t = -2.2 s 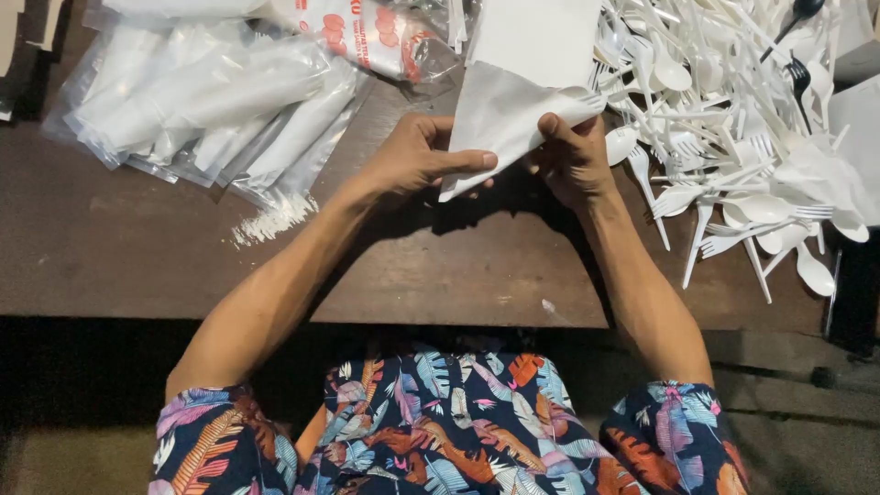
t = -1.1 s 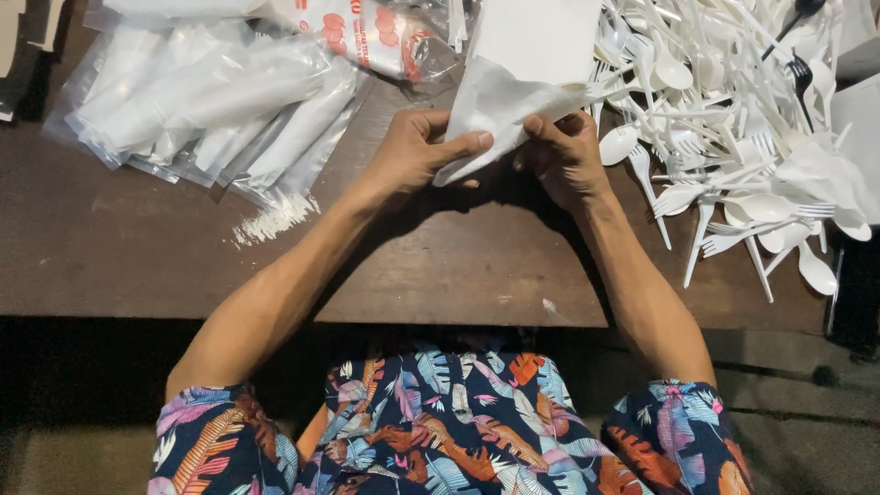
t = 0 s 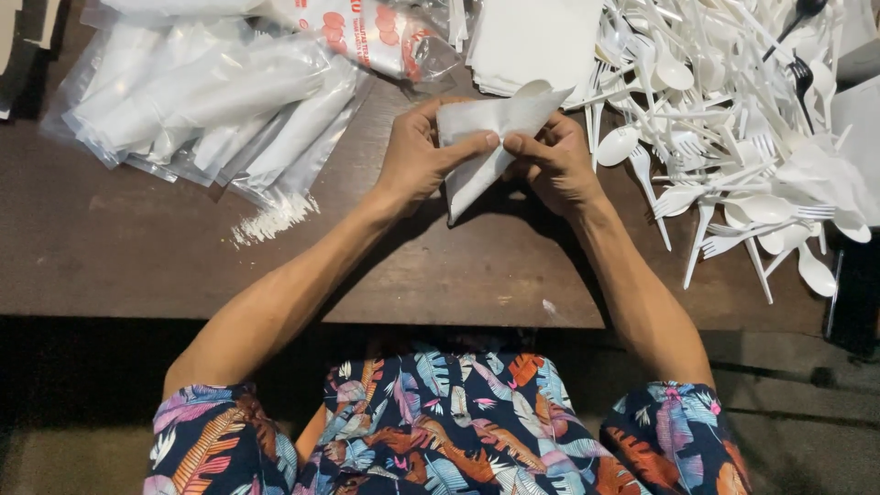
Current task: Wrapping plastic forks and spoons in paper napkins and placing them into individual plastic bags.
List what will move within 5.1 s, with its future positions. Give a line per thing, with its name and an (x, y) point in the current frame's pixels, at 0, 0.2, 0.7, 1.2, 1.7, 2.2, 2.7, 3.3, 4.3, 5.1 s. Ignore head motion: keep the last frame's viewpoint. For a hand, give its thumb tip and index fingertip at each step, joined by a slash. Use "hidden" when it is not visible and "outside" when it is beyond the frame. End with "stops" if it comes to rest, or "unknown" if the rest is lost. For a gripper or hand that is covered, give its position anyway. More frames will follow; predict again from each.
white paper napkin: (488, 140) (485, 144) (481, 166) (462, 187) (481, 171) (506, 158) (505, 169) (507, 172) (533, 157) (536, 163)
white plastic fork and spoon pair: (533, 92) (534, 95) (514, 119) (496, 141) (477, 163) (477, 163) (502, 160) (504, 165) hidden hidden
left hand: (491, 142)/(478, 111) (490, 140)/(474, 108) (471, 117)/(465, 80) (436, 140)/(455, 111) (451, 135)/(457, 130) (466, 194)/(460, 185) (494, 244)/(484, 207) (472, 213)/(472, 213) (532, 129)/(531, 108) (506, 181)/(519, 172)
right hand: (507, 138)/(512, 125) (503, 138)/(510, 127) (501, 152)/(499, 124) (474, 165)/(481, 77) (509, 175)/(521, 130) (498, 184)/(511, 158) (513, 182)/(526, 173) (523, 178)/(525, 169) (539, 166)/(548, 134) (554, 140)/(563, 131)

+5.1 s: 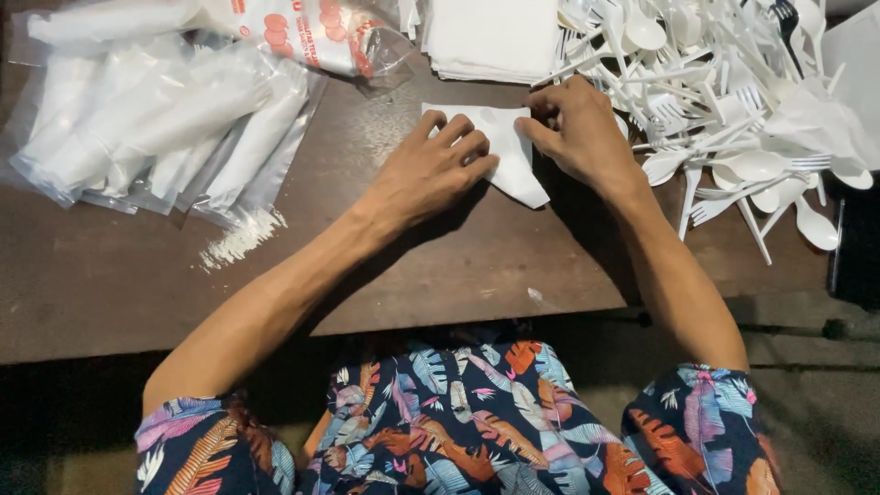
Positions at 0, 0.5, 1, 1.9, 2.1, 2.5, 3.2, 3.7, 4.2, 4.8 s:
white paper napkin: (503, 147) (501, 150) (482, 152) (477, 161) (471, 153) (486, 121) (488, 106) (487, 104) (470, 117) (476, 155)
white plastic fork and spoon pair: hidden hidden hidden hidden hidden (459, 71) (523, 51) (509, 51) (499, 78) hidden
left hand: (473, 170)/(486, 159) (465, 167)/(485, 160) (469, 165)/(464, 167) (456, 173)/(433, 131) (453, 174)/(432, 132) (468, 148)/(423, 91) (471, 102)/(466, 85) (482, 136)/(474, 108) (464, 133)/(460, 119) (457, 172)/(442, 147)
right hand: (519, 121)/(529, 109) (519, 118)/(522, 118) (483, 152)/(491, 144) (474, 163)/(484, 117) (463, 167)/(477, 127) (478, 130)/(479, 109) (476, 117)/(481, 89) (477, 115)/(484, 85) (476, 113)/(480, 103) (485, 165)/(496, 156)

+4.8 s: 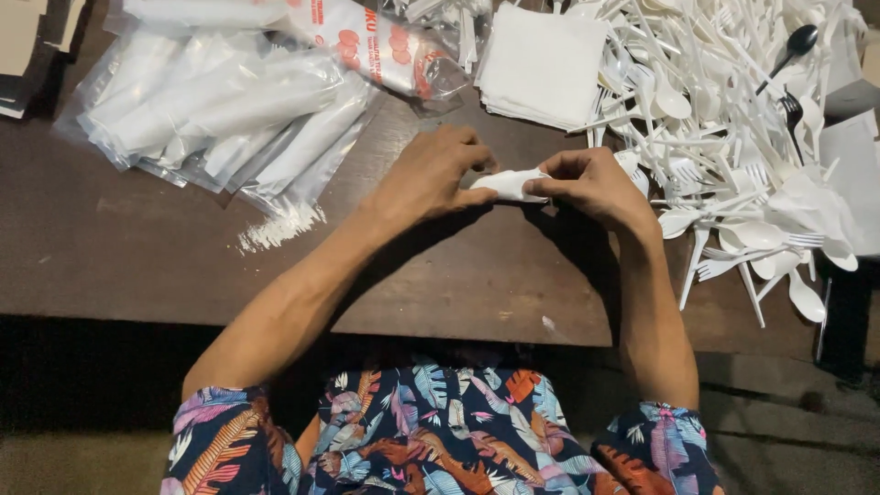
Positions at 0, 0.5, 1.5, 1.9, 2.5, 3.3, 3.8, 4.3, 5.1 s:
white paper napkin: (510, 186) (509, 176) (516, 179) (518, 175) (503, 199) (505, 201) (486, 199) stops
red-printed pack of plastic bags: (364, 41) (364, 41) (364, 41) (364, 41) (364, 41) (364, 41) (346, 34) (330, 14) (303, 4)
left hand: (495, 197)/(485, 173) (490, 195)/(482, 177) (489, 176)/(469, 174) (495, 179)/(483, 192) (492, 197)/(478, 174) (483, 211)/(473, 178) (395, 59)/(353, 15) (393, 67)/(377, 45) (382, 36)/(371, 27)
right hand: (523, 195)/(533, 189) (527, 180)/(537, 170) (541, 177)/(551, 168) (544, 175)/(550, 150) (506, 206)/(502, 191) (501, 189)/(496, 164) (455, 85)/(446, 78) (428, 64)/(425, 56) (404, 29)/(397, 18)

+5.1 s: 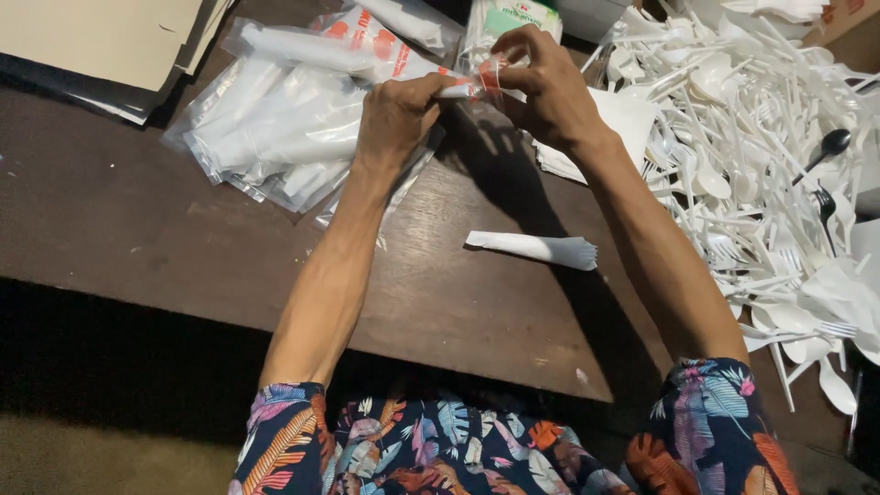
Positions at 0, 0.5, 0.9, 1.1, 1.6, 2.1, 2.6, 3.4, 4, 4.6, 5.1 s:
clear plastic bag: hidden hidden hidden hidden hidden hidden hidden (604, 82) (651, 102) (624, 142) (591, 175)
red-printed pack of plastic bags: (401, 63) (396, 59) (395, 58) (394, 59) (394, 61) (394, 59) (394, 61) (418, 66) (522, 94) stops
left hand: (462, 95)/(453, 87) (445, 98)/(451, 75) (437, 100)/(448, 75) (433, 95)/(457, 73) (434, 103)/(455, 78) (441, 105)/(452, 80) (439, 109)/(451, 85) (435, 118)/(455, 103) (664, 99)/(664, 89) (649, 105)/(637, 95) (604, 174)/(627, 140)
right hand: (483, 93)/(479, 83) (489, 72)/(495, 76) (481, 93)/(485, 79) (481, 93)/(487, 85) (473, 91)/(492, 90) (485, 110)/(489, 82) (489, 98)/(498, 89) (699, 34)/(689, 23) (722, 53)/(716, 44) (637, 136)/(655, 110) (623, 155)/(609, 132)

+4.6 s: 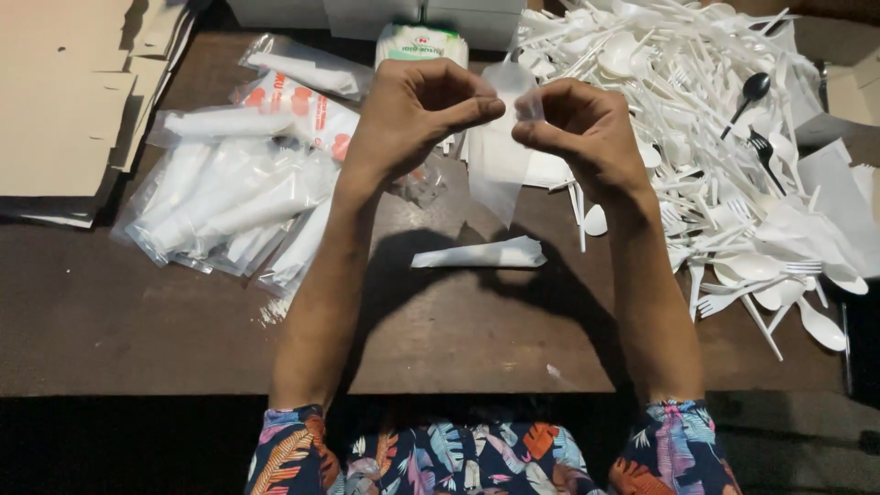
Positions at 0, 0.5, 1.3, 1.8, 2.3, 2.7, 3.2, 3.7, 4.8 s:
clear plastic bag: (500, 144) (477, 181) (424, 215) (413, 257) (451, 202) (454, 201) (462, 217) (457, 212) (434, 189)
left hand: (505, 108)/(492, 101) (483, 179)/(499, 143) (425, 219)/(442, 194) (439, 254)/(456, 227) (418, 216)/(423, 182) (425, 200)/(415, 139) (466, 246)/(465, 199) (456, 229)/(453, 207) (426, 202)/(412, 192)
right hand: (515, 135)/(523, 108) (501, 157)/(484, 139) (525, 162)/(515, 157) (483, 243)/(476, 231) (506, 216)/(499, 198) (501, 231)/(501, 181) (484, 232)/(479, 201) (494, 221)/(485, 205) (490, 262)/(486, 241)

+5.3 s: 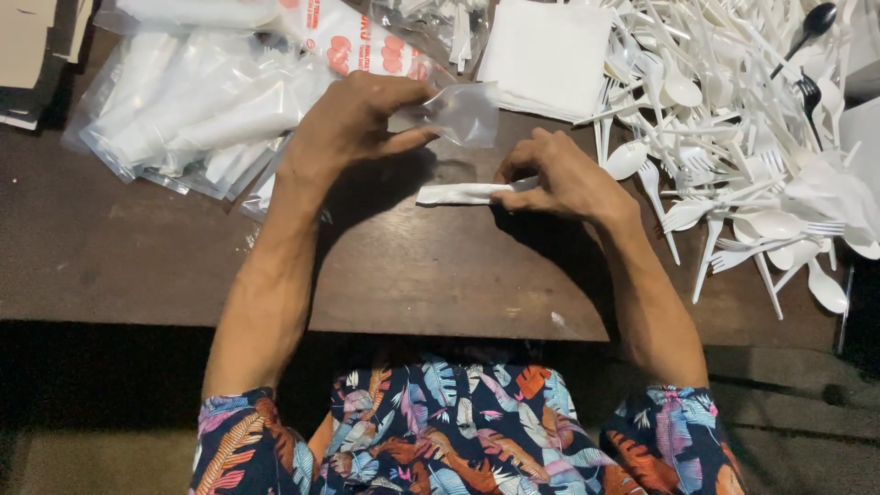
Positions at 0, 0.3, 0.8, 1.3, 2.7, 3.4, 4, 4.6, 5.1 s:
white paper napkin: (484, 194) (490, 188) (577, 127) (521, 128) (512, 163) (516, 119) (500, 138) (487, 143) (480, 140)
white plastic fork and spoon pair: hidden hidden hidden hidden hidden (583, 78) (565, 100) (532, 116) hidden
clear plastic bag: (451, 117) (451, 112) (444, 110) (438, 120) (480, 170) (488, 141) (475, 160) (463, 165) (458, 166)
left hand: (437, 132)/(435, 110) (434, 129)/(428, 109) (431, 126)/(420, 106) (421, 132)/(432, 104) (487, 174)/(487, 151) (497, 152)/(492, 114) (492, 159)/(496, 115) (493, 151)/(492, 119) (493, 149)/(490, 112)
right hand: (496, 209)/(506, 185) (510, 200)/(511, 183) (598, 150)/(603, 124) (551, 154)/(555, 134) (520, 182)/(517, 112) (570, 92)/(591, 68) (547, 114)/(566, 97) (550, 109)/(562, 98) (529, 119)/(546, 97)

